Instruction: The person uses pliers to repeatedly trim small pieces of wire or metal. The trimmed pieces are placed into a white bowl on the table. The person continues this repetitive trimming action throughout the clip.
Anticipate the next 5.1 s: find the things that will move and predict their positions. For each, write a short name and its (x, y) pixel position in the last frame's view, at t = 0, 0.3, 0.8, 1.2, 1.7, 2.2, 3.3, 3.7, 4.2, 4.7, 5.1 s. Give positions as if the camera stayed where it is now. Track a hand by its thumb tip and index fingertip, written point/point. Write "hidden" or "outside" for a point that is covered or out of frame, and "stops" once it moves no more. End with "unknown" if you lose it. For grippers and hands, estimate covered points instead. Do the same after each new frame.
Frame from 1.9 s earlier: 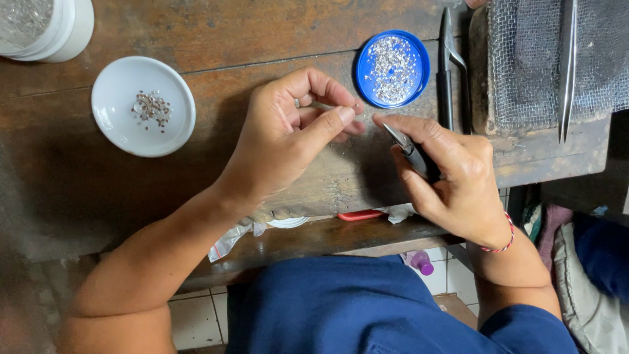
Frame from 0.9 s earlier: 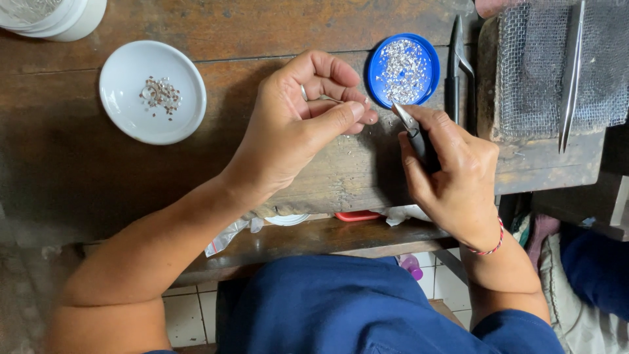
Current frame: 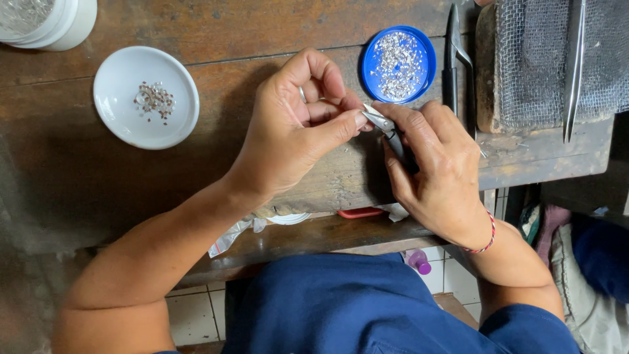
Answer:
black-handled cutting pliers: (392, 138) (393, 140) (391, 143) (391, 145) (407, 135) (412, 141) (396, 164) (396, 162) (394, 182) (384, 180) (379, 169)
tiny silver metal piece: (365, 113) (364, 114) (364, 118) (361, 118) (362, 117) (364, 122) (366, 124) (364, 126) (364, 112) (290, 122) (318, 137)
left hand: (364, 119)/(336, 100) (364, 120)/(334, 101) (366, 122)/(340, 105) (362, 123)/(369, 111) (361, 120)/(360, 105) (361, 116)/(357, 110) (367, 118)/(343, 88) (362, 117)/(343, 92) (359, 111)/(360, 99) (283, 121)/(282, 115) (310, 139)/(308, 137)
right hand: (390, 139)/(379, 106) (391, 147)/(378, 108) (395, 159)/(382, 122) (399, 164)/(381, 121) (412, 155)/(397, 111) (409, 151)/(400, 119) (408, 157)/(384, 132) (405, 154)/(385, 130) (410, 162)/(377, 149) (399, 161)/(370, 148) (393, 149)/(365, 139)

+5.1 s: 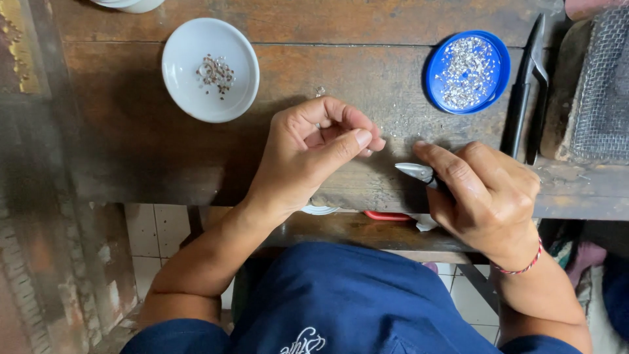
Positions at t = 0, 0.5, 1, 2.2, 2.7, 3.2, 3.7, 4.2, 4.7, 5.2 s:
black-handled cutting pliers: (430, 178) (429, 168) (429, 167) (422, 168) (419, 170) (419, 173) (458, 147) (449, 151) (450, 161) (437, 181)
tiny silver metal piece: (377, 135) (376, 130) (378, 138) (387, 152) (385, 155) (387, 155) (390, 142) (295, 114) (227, 91) hidden
left hand: (369, 135)/(367, 133) (368, 136)/(357, 118) (374, 144)/(356, 128) (383, 155)/(355, 124) (382, 156)/(352, 126) (384, 157)/(352, 130) (379, 144)/(353, 119) (291, 111)/(270, 101) (234, 88)/(205, 102) (348, 105)/(324, 50)
right hand: (450, 160)/(422, 144) (441, 154)/(421, 138) (441, 156)/(421, 136) (419, 156)/(412, 130) (420, 163)/(406, 134) (422, 169)/(403, 141) (461, 155)/(449, 113) (450, 162)/(439, 125) (451, 165)/(441, 132) (449, 165)/(424, 146)

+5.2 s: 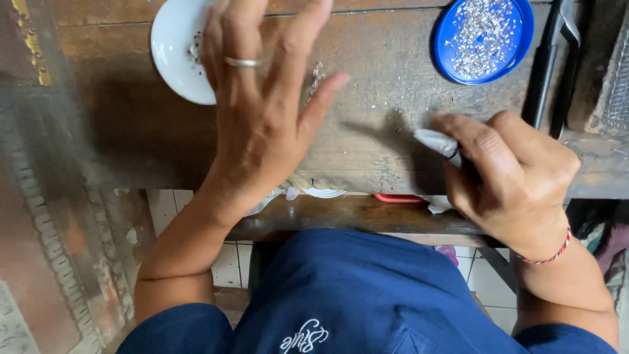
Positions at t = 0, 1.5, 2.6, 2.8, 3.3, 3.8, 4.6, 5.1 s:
black-handled cutting pliers: (454, 155) (406, 198) (393, 210) (394, 202) (386, 195) (387, 192) (519, 135) (470, 154)
tiny silver metal piece: hidden hidden (421, 78) (421, 74) (405, 90) (405, 96) (459, 97) (460, 105)
left hand: (352, 73)/(322, 9) (351, 91)/(350, 99) (415, 72)/(409, 71) (415, 88)/(407, 68) (398, 100)/(400, 88) (399, 106)/(402, 91) (465, 108)/(457, 92) (462, 117)/(456, 101)
right hand: (468, 137)/(440, 116) (416, 161)/(395, 158) (402, 178)/(396, 173) (401, 168)/(388, 165) (393, 164)/(381, 159) (395, 164)/(387, 158) (479, 154)/(481, 123) (443, 167)/(427, 145)

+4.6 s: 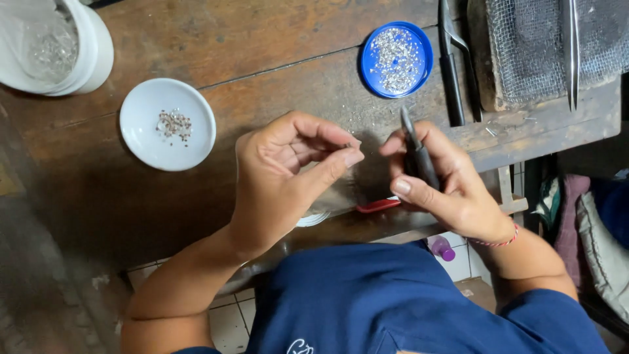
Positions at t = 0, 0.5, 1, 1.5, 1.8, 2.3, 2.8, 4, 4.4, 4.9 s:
black-handled cutting pliers: (420, 155) (391, 181) (392, 181) (390, 180) (397, 179) (395, 184) (379, 183) (373, 181) stops
tiny silver metal piece: (352, 148) (358, 151) (358, 156) (353, 155) (358, 153) (351, 160) (350, 152) (343, 149) stops
left hand: (360, 155)/(348, 145) (364, 160)/(354, 149) (365, 167)/(351, 155) (360, 163)/(349, 152) (364, 166)/(355, 150) (350, 159)/(349, 164) (347, 156)/(340, 159) (337, 154)/(333, 157) (339, 155)/(324, 160) (340, 155)/(327, 160)
right hand: (395, 180)/(389, 153) (372, 199)/(355, 183) (374, 197)/(357, 182) (373, 197)/(355, 178) (377, 195)/(360, 181) (380, 198)/(359, 182) (362, 203)/(345, 189) (356, 201)/(339, 190) (352, 200)/(335, 185) (352, 199)/(342, 192)

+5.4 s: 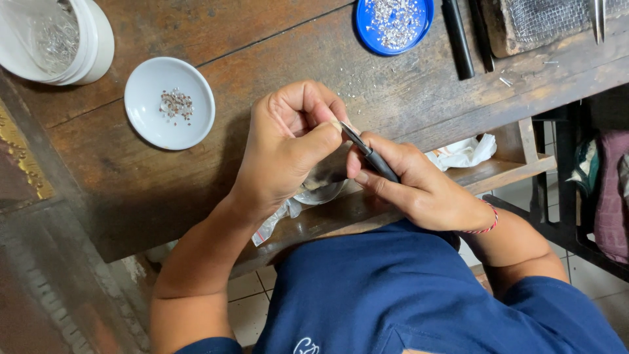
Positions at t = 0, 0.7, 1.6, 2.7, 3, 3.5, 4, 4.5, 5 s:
black-handled cutting pliers: (371, 156) (367, 158) (377, 145) (377, 156) (377, 158) (385, 151) (388, 157) (376, 159) (376, 160)
tiny silver metal piece: (340, 123) (332, 129) (350, 114) (350, 122) (351, 125) (344, 128) stops
left hand: (335, 129)/(327, 134) (329, 137)/(321, 137) (348, 120)/(343, 121) (354, 131)/(337, 137) (356, 134)/(339, 140) (342, 131)/(333, 138) (341, 126)/(338, 125) (336, 124)/(330, 135) (346, 126)/(331, 139)
right hand: (357, 174)/(359, 183) (356, 175)/(359, 183) (359, 158)/(358, 156) (357, 174)/(348, 166) (359, 174)/(359, 178) (379, 166)/(363, 159) (373, 165)/(355, 121) (358, 178)/(347, 170) (357, 179)/(348, 170)

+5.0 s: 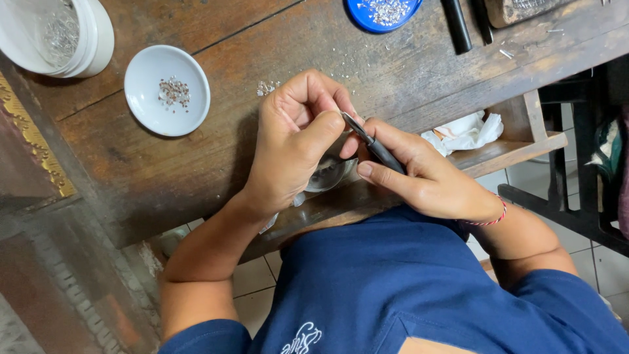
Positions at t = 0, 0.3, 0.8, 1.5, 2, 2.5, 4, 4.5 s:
black-handled cutting pliers: (376, 148) (377, 149) (378, 150) (430, 120) (445, 116) (446, 120) (411, 103) (393, 111)
tiny silver metal piece: (342, 114) (343, 114) (343, 116) (320, 94) (341, 83) hidden (356, 84) (357, 93)
left hand: (343, 114)/(328, 127) (344, 116)/(329, 130) (347, 116)/(329, 128) (321, 96)/(309, 99) (345, 93)/(336, 81) (330, 88)/(339, 91) (356, 93)/(338, 72) (358, 98)/(324, 71)
right hand: (358, 168)/(348, 160) (358, 168)/(348, 159) (360, 168)/(355, 168) (407, 115)/(404, 115) (415, 113)/(417, 111) (417, 114)/(418, 112) (404, 102)/(391, 76) (396, 115)/(373, 83)

